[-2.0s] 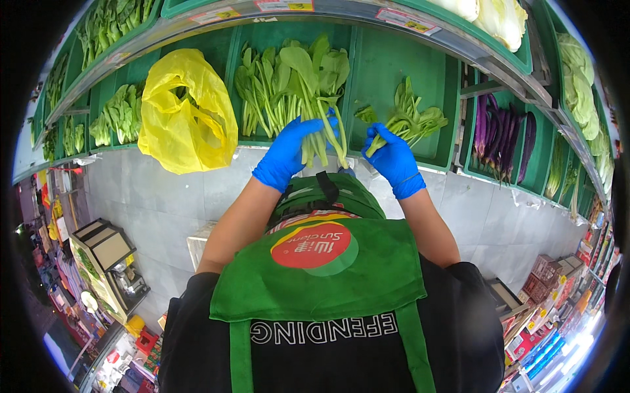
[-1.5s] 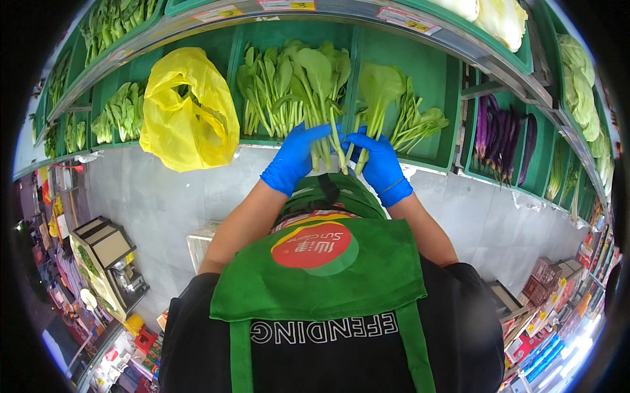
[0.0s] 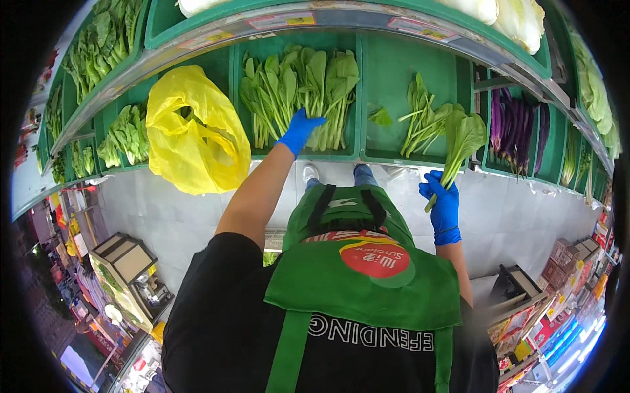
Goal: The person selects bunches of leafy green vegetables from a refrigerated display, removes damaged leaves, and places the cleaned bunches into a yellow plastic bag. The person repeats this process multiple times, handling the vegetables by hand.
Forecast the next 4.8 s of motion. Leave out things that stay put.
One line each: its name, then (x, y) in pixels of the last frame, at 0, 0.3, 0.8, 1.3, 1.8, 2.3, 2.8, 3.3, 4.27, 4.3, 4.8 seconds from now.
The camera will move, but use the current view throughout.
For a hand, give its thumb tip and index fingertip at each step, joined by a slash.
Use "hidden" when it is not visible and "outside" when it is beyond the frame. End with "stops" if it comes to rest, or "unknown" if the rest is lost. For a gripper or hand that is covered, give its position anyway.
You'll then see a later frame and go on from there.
broad-leaved green stalk: (457, 149) (443, 132) (404, 123) (318, 112) (304, 128) (287, 137) (307, 123) (292, 114) hidden hidden hidden
small bunch of thin-stemmed greens: (421, 118) (421, 118) (421, 118) (421, 118) (421, 118) (434, 118) (394, 112) (298, 107) hidden hidden hidden
loose leaf and stem scraps: (444, 121) (444, 121) (444, 121) (444, 121) (444, 121) (444, 121) (444, 121) (444, 121) (444, 121) (444, 121) (408, 79)
left hand: (324, 119)/(314, 108) (316, 134)/(301, 121) (309, 133)/(299, 125) (356, 152)/(359, 139) (312, 146)/(320, 137) (299, 157)/(308, 146) (325, 133)/(337, 123) (308, 132)/(312, 121) (287, 133)/(265, 115) (291, 137)/(270, 118) (338, 167)/(331, 146)
right hand: (432, 178)/(432, 171) (419, 165)/(419, 158) (394, 163)/(391, 148) (343, 168)/(348, 147) (405, 144)/(414, 144) (428, 134)/(430, 128) (405, 154)/(403, 132) (357, 179)/(362, 150) (435, 156)/(432, 151) (438, 147)/(435, 144) (402, 93)/(409, 89)

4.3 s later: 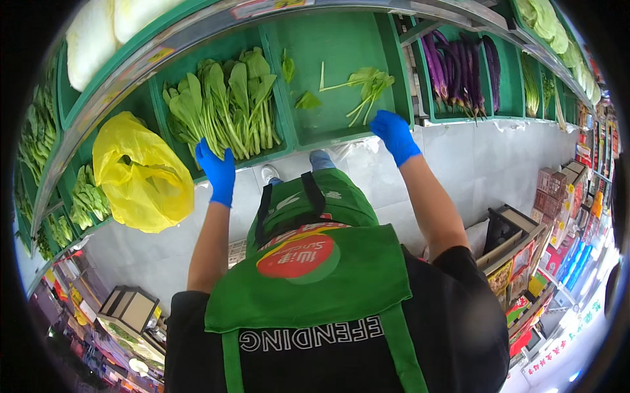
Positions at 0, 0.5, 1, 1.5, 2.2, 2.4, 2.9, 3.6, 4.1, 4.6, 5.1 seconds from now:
loose leaf and stem scraps: (370, 87) (330, 56) (286, 53) (306, 95) (239, 205) (243, 262) (247, 274) (247, 274) (247, 274) (247, 274) hidden
torn leaf piece: (307, 100) (307, 100) (307, 100) (300, 102) (228, 280) (236, 312) hidden hidden hidden hidden hidden
left hand: (227, 148)/(202, 137) (274, 166)/(260, 148) (271, 192)/(256, 178) (273, 206)/(262, 196) (279, 295)/(274, 292) (284, 308)/(280, 305) (301, 291)/(304, 290) (234, 240)/(230, 232) (287, 284)/(291, 282) (215, 289)/(210, 285) (151, 195)/(148, 193)
right hand: (377, 115)/(374, 113) (329, 71)/(335, 65) (291, 71)/(294, 60) (305, 108)/(297, 88) (243, 269)/(235, 261) (246, 305)/(238, 297) (255, 226)/(256, 224) (345, 90)/(342, 81) (210, 250)/(202, 246) (166, 280)/(163, 278) (133, 121)/(126, 119)

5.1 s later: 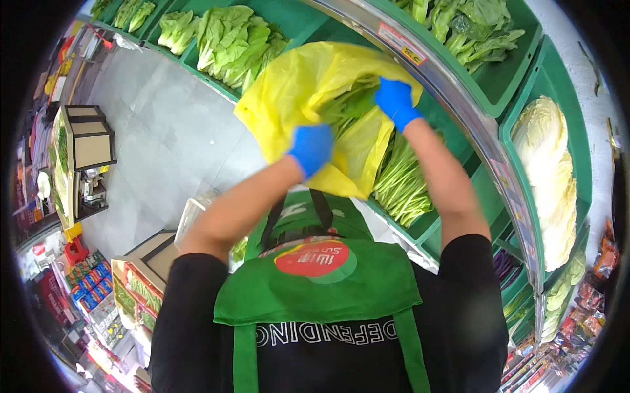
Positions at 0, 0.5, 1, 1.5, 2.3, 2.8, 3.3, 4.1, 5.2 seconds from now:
yellow plastic bag: (323, 113) (318, 109) (326, 111) (320, 103) (320, 103) (320, 103) (320, 103) (320, 103) (317, 96)
small yellowish leaf with thin stem: hidden hidden hidden hidden (207, 114) (178, 146) hidden hidden hidden
large oval green leaf: hidden hidden hidden hidden (324, 118) (310, 128) (328, 106) (448, 165) hidden
left hand: (321, 146)/(319, 140) (280, 124)/(286, 82) (301, 60)/(301, 48) (322, 103)/(329, 83) (229, 107)/(255, 99) (194, 143)/(211, 132) (203, 204)/(191, 195) (270, 132)/(290, 118) (263, 95)/(251, 60)
right hand: (383, 86)/(378, 73) (364, 80)/(361, 74) (369, 85)/(374, 82) (332, 107)/(334, 105) (350, 102)/(345, 100) (348, 99)/(335, 96) (373, 102)/(371, 103) (437, 181)/(435, 174) (351, 68)/(350, 63)

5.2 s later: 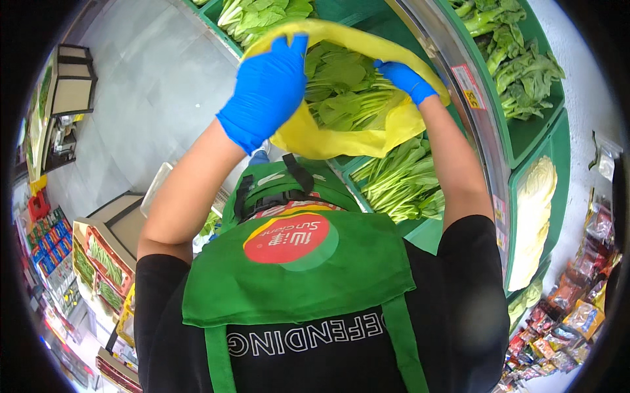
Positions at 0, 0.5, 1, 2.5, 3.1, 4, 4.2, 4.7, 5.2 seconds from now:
yellow plastic bag: (343, 90) (337, 83) (338, 97) (336, 106) (342, 108) (360, 114) (364, 133) stops
large bunch of leafy greens: hidden hidden hidden (346, 119) (348, 125) (401, 227) (408, 248) (448, 232) (429, 229)
left hand: (301, 77)/(300, 37) (322, 142)/(319, 138) (328, 145)/(316, 142) (327, 138)/(319, 134) (308, 155)/(296, 153) (345, 192)/(357, 175) (360, 241)/(365, 229) (438, 263)/(436, 254) (428, 234)/(431, 229)
right hand: (375, 69)/(374, 64) (342, 88)/(340, 89) (375, 117)/(377, 89) (368, 147)/(367, 119) (382, 150)/(375, 131) (376, 291)/(361, 264) (381, 291)/(372, 270) (415, 264)/(430, 263) (426, 263)/(423, 256)

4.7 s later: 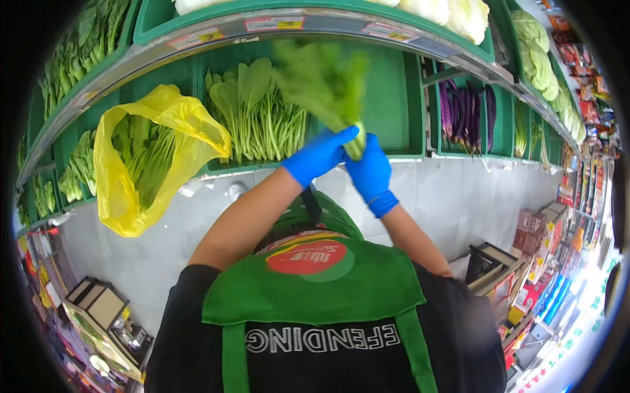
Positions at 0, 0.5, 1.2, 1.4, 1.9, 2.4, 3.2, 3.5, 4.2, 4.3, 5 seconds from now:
large bunch of leafy greens: (330, 93) (300, 118) (266, 121) (274, 122) (267, 137) (266, 134) (211, 156) (186, 168) (185, 177) stops
slender leafy green stalk: hidden hidden hidden hidden (314, 121) (315, 115) (323, 107) (283, 99) (277, 110) (277, 110) hidden
left hand: (353, 131)/(356, 124) (295, 125)/(313, 113) (250, 122)/(288, 101) (262, 130)/(293, 108) (263, 145)/(280, 130) (260, 155)/(277, 133) (215, 179)/(236, 151) (195, 198)/(215, 163) (198, 208)/(217, 175) stops
right hand: (348, 157)/(365, 137) (339, 146)/(335, 143) (350, 128)/(348, 125) (308, 143)/(307, 135) (310, 152)/(306, 142) (299, 169)/(299, 151) (322, 148)/(323, 129) (277, 132)/(280, 115) (285, 101)/(286, 98) (298, 80)/(300, 76) (305, 75)/(306, 73)

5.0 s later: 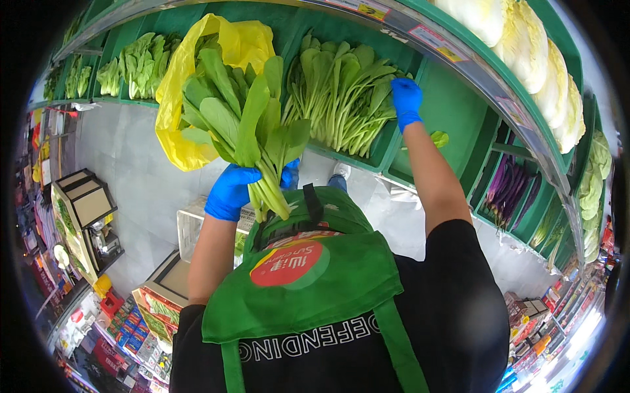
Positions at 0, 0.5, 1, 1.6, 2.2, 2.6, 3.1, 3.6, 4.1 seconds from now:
large bunch of leafy greens: (249, 133) (326, 102) (338, 118) (276, 136) (305, 122) (333, 98) (348, 90) (341, 93) (329, 95)
few broad-leaved green stalks: hidden hidden (365, 129) (387, 114) (384, 116) (368, 117) (387, 116) (357, 113) (372, 119)
broad light-green leaf: hidden hidden hidden hidden hidden hidden (402, 96) (406, 98) (433, 147)
left hand: (258, 172)/(285, 144) (339, 140)/(354, 129) (357, 157)/(366, 140) (281, 160)/(297, 139) (322, 143)/(326, 134) (358, 133)/(362, 122) (374, 129)/(367, 106) (355, 127)/(356, 111) (352, 146)/(358, 129)
right hand: (395, 82)/(396, 81) (374, 166)/(385, 140) (370, 172)/(376, 156) (389, 159)/(403, 146) (382, 164)/(363, 147) (368, 161)/(349, 154) (366, 155)/(374, 147) (397, 166)/(396, 155) (353, 167)/(359, 152)

